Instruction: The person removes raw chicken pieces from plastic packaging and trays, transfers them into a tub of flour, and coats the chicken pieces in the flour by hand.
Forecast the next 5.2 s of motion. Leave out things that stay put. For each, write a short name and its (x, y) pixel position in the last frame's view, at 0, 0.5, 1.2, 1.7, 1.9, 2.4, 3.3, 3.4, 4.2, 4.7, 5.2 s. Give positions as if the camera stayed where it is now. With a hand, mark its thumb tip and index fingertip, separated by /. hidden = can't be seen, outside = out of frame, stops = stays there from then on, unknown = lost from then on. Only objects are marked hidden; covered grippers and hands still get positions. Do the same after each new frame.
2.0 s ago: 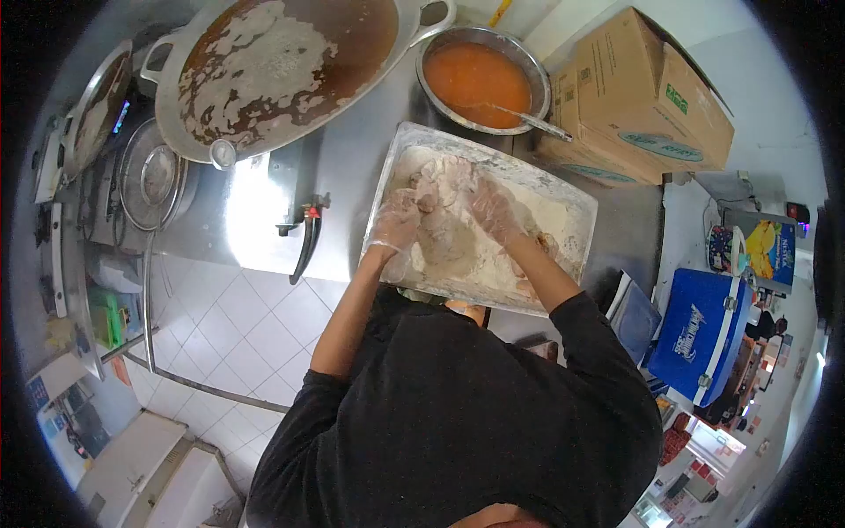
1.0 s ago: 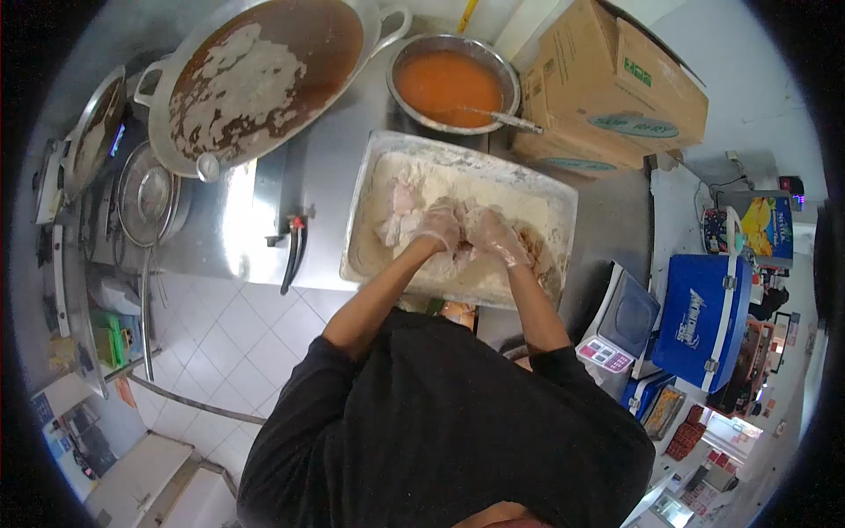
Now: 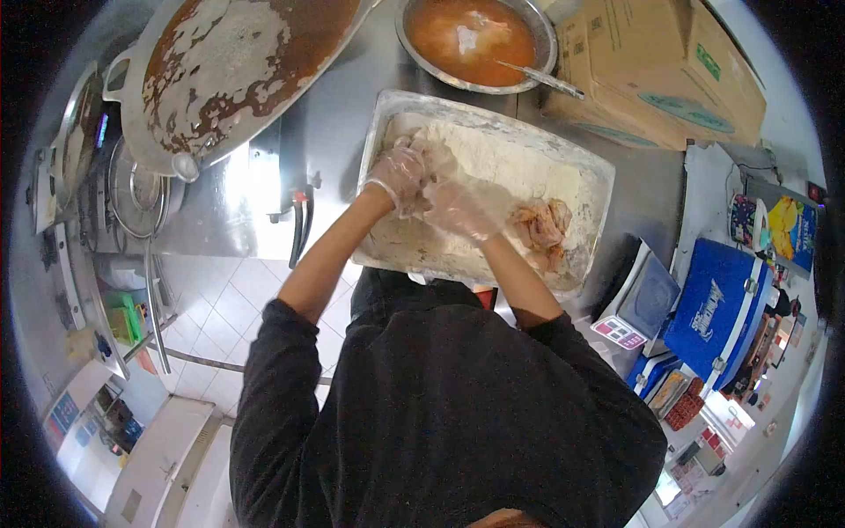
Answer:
flour-coated chicken pieces: (425, 193) (427, 207) (460, 180) (487, 159) (500, 39) (478, 65) stops
flour-coated chicken pieces: (418, 179) (418, 179) (418, 179) (418, 179) (418, 179) (419, 144) hidden hidden (438, 210) (442, 187) (491, 157)
left hand: (420, 179)/(423, 156) (406, 204)/(406, 183) (415, 181)/(402, 170) (493, 150)/(484, 137) (503, 53)/(497, 38) (431, 148)/(427, 132) (441, 198)/(433, 183) (441, 203)/(434, 189) (456, 209)/(439, 197) (456, 189)/(450, 185) (487, 158)/(482, 142)
right hand: (432, 201)/(439, 192) (451, 222)/(441, 205) (495, 187)/(499, 180) (492, 141)/(486, 137) (500, 44)/(495, 40) (451, 108)/(450, 100) (502, 233)/(510, 216) (507, 239)/(512, 222) (477, 208)/(477, 188) (525, 192)/(510, 174) (499, 137)/(494, 123)

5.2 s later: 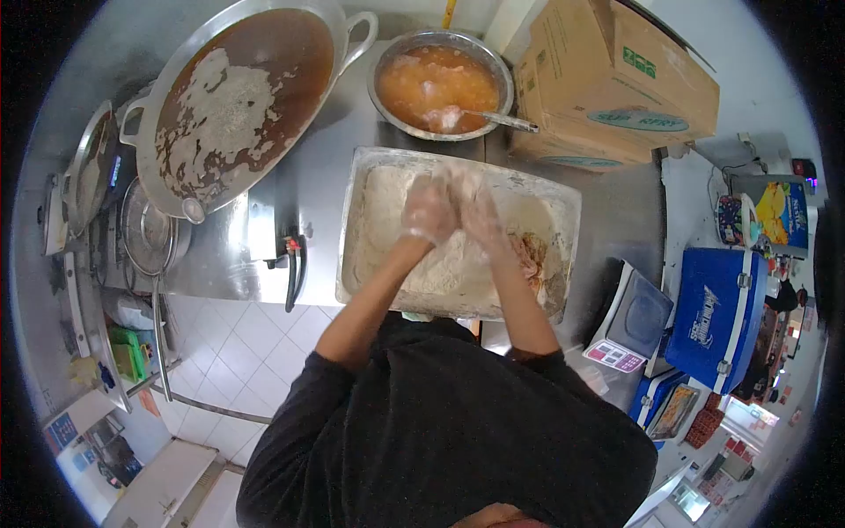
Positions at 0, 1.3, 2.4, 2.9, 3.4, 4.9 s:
flour-coated chicken pieces: (454, 198) (447, 97) stops
pile of small raw chicken pieces: (529, 259) (529, 259) (529, 259) (516, 267) (468, 270) (468, 270)
left hand: (450, 199)/(445, 185) (395, 283)/(383, 265) (396, 283)/(388, 271) (398, 280)/(388, 267) (394, 274)/(385, 268) (446, 249)/(450, 237)
right hand: (457, 178)/(454, 166) (398, 224)/(393, 207) (402, 248)/(400, 241) (525, 251)/(531, 238) (487, 223)/(489, 219) (507, 227)/(510, 226)

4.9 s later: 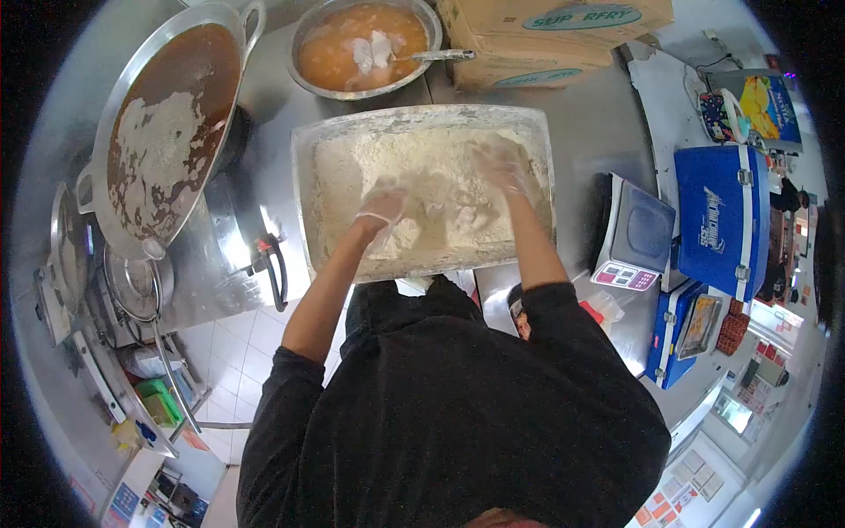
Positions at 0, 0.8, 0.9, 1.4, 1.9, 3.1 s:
pile of small raw chicken pieces: (449, 215) (464, 195) (454, 197) (426, 223) (462, 201) (459, 186)
left hand: (411, 204)/(413, 190) (461, 194)/(456, 180) (455, 180)/(447, 163) (414, 205)/(415, 204) (466, 178)/(459, 183) (457, 183)/(454, 173)
right hand: (472, 164)/(476, 163) (469, 212)/(475, 189) (476, 202)/(479, 181) (446, 206)/(447, 179) (454, 202)/(464, 180) (463, 191)/(473, 165)

